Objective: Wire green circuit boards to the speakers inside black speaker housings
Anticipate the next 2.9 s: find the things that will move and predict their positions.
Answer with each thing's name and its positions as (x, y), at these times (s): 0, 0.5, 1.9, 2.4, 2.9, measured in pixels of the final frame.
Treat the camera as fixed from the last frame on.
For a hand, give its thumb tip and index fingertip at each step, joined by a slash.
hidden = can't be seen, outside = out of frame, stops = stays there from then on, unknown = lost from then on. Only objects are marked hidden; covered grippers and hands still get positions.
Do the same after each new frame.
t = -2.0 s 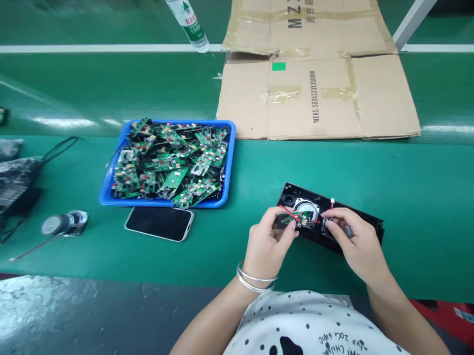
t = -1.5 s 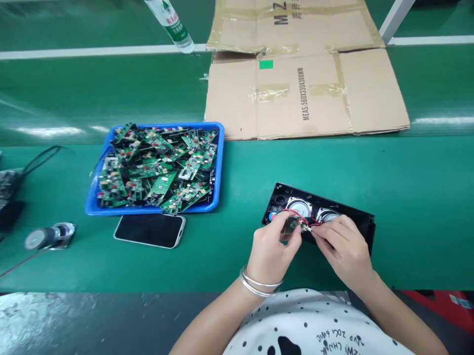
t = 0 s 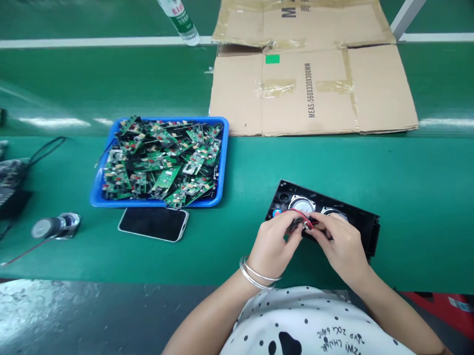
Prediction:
black speaker housing: (324, 219) (324, 219) outside outside outside
right hand: (313, 226)/(308, 216) (309, 225)/(305, 217) (459, 211)/outside (318, 194)/(325, 176) (243, 249)/(240, 231)

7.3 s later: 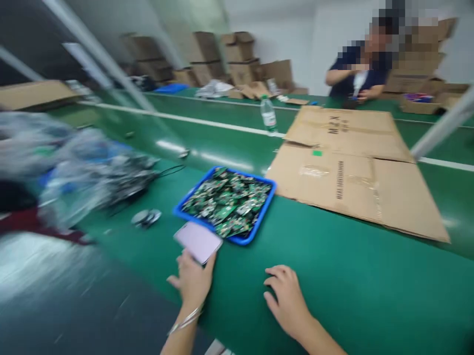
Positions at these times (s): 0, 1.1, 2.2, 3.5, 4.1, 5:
black speaker housing: (350, 103) hidden hidden hidden hidden (339, 148)
right hand: (267, 296)/(262, 291) (269, 299)/(268, 291) (268, 300)/(268, 292) (271, 299)/(269, 291) (270, 299)/(269, 291) (334, 160)/(336, 173)

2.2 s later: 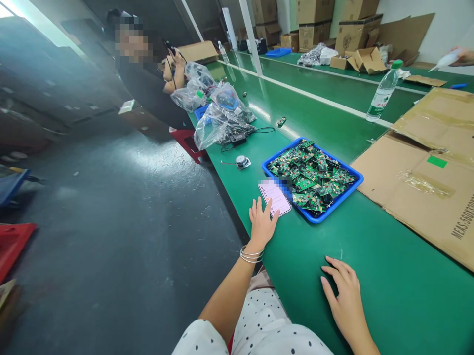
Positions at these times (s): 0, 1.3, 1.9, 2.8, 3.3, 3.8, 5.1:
black speaker housing: hidden hidden hidden outside outside (456, 218) hidden
green circuit board: (281, 121) (281, 121) (281, 121) (281, 121) (281, 121) (281, 121) (296, 118)
left hand: (277, 211)/(271, 200) (263, 198)/(264, 193) (266, 198)/(264, 190) (257, 197)/(258, 190) (261, 198)/(262, 192) (261, 197)/(261, 191) (299, 120)/(297, 121)
right hand: (323, 278)/(321, 270) (322, 278)/(321, 269) (323, 277)/(321, 269) outside unknown

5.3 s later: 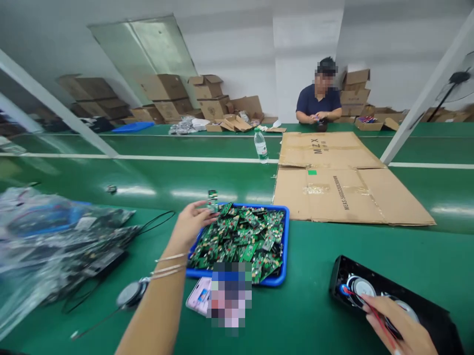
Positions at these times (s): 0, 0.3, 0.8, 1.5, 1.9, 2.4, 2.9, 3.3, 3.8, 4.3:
black speaker housing: (393, 308) (396, 307) (395, 298) stops
green circuit board: (213, 201) (266, 278) (333, 323) (348, 327) (346, 326) (347, 330) (347, 331) (354, 311) (360, 314) (341, 331)
left hand: (212, 212)/(212, 204) (266, 291)/(263, 271) (333, 329)/(331, 310) (352, 329)/(337, 300) (348, 316)/(338, 291) (352, 319)/(342, 292) (357, 328)/(344, 295) (374, 330)/(350, 285) (364, 325)/(367, 288) (356, 349)/(355, 324)
right hand: (374, 315)/(365, 303) (370, 301)/(361, 295) (352, 298)/(345, 301) (355, 319)/(352, 324) (357, 320)/(353, 326) (357, 320)/(350, 323) (355, 323)/(350, 330) (362, 318)/(362, 325) (374, 320)/(366, 317) (422, 306)/(412, 304)

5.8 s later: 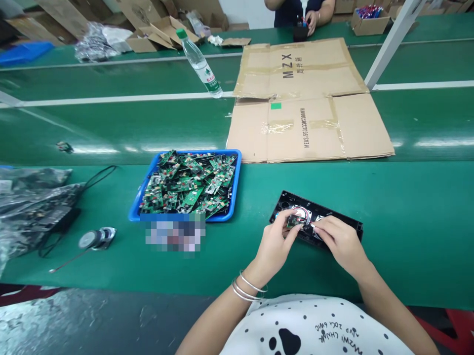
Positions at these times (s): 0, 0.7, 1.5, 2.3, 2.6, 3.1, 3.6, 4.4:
left hand: (299, 227)/(299, 213) (303, 230)/(306, 212) (300, 230)/(309, 223) (296, 232)/(298, 222) (292, 227)/(295, 218) (291, 223)/(292, 213) (292, 223)/(294, 211) (297, 227)/(304, 215)
right hand: (317, 228)/(310, 230) (310, 232)/(309, 238) (306, 234)/(306, 230) (328, 230)/(325, 226) (323, 219)/(321, 221) (307, 222)/(307, 216) (306, 223)/(302, 225) (304, 227)/(304, 228)

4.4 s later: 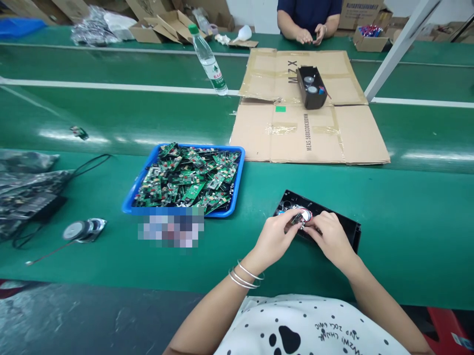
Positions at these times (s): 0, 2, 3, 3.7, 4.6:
black speaker housing: (312, 87) (312, 87) (306, 146) (320, 203) (303, 235)
green circuit board: hidden hidden (155, 222) (187, 237) (226, 242)
left hand: (300, 225)/(308, 213) (176, 184)/(174, 171) (164, 219)/(157, 213) (176, 223)/(186, 214) (229, 223)/(229, 227)
right hand: (306, 225)/(305, 226) (354, 173)/(361, 162) (311, 134)/(310, 136) (306, 210)/(312, 210) (264, 232)/(260, 234)

